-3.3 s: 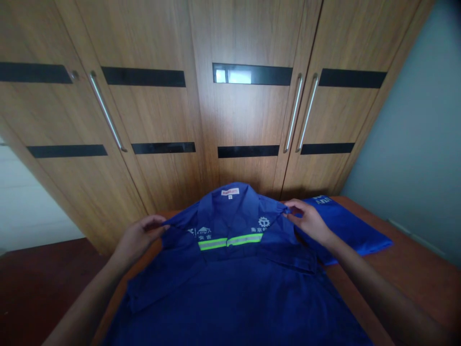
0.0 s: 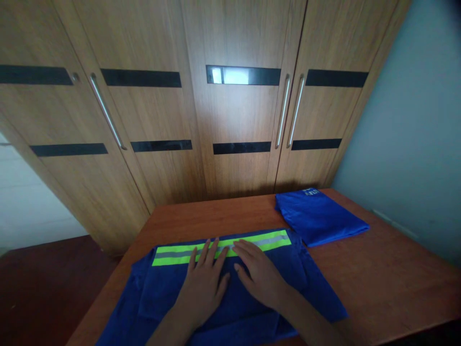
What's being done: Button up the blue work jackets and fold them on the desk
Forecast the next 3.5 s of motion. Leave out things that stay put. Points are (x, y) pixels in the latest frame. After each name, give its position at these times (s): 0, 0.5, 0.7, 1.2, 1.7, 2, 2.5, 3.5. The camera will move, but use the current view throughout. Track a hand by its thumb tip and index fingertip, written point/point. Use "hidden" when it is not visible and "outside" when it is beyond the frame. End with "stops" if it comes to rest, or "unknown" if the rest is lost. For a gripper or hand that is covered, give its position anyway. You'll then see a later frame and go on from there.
blue work jacket with reflective stripe: (225, 290) (223, 286) (222, 286) (221, 287) (219, 287) (214, 288) (228, 265) (225, 262)
left hand: (224, 275)/(228, 251) (207, 279)/(208, 251) (203, 277)/(205, 250) (184, 269)/(182, 247) (184, 270)/(185, 248) (224, 319)/(238, 283) (248, 293)/(248, 261) (262, 306)/(265, 286)
right hand: (239, 269)/(232, 251) (259, 251)/(256, 235) (278, 243)/(276, 232) (309, 259)/(303, 257) unknown

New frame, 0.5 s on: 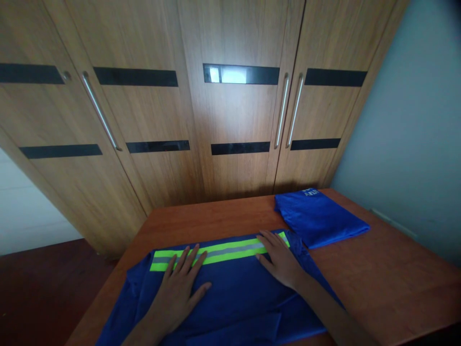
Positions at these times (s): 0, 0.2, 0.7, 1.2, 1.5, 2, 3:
blue work jacket with reflective stripe: (223, 291) (222, 291) (221, 292) (218, 292) (214, 293) (228, 270) (225, 267)
left hand: (206, 284)/(207, 254) (202, 281)/(204, 253) (182, 274)/(180, 251) (182, 274)/(184, 252) (224, 326)/(238, 288) (248, 298)/(249, 265) (264, 312)/(266, 291)
right hand: (260, 254)/(257, 237) (279, 246)/(276, 234) (311, 262)/(305, 259) unknown

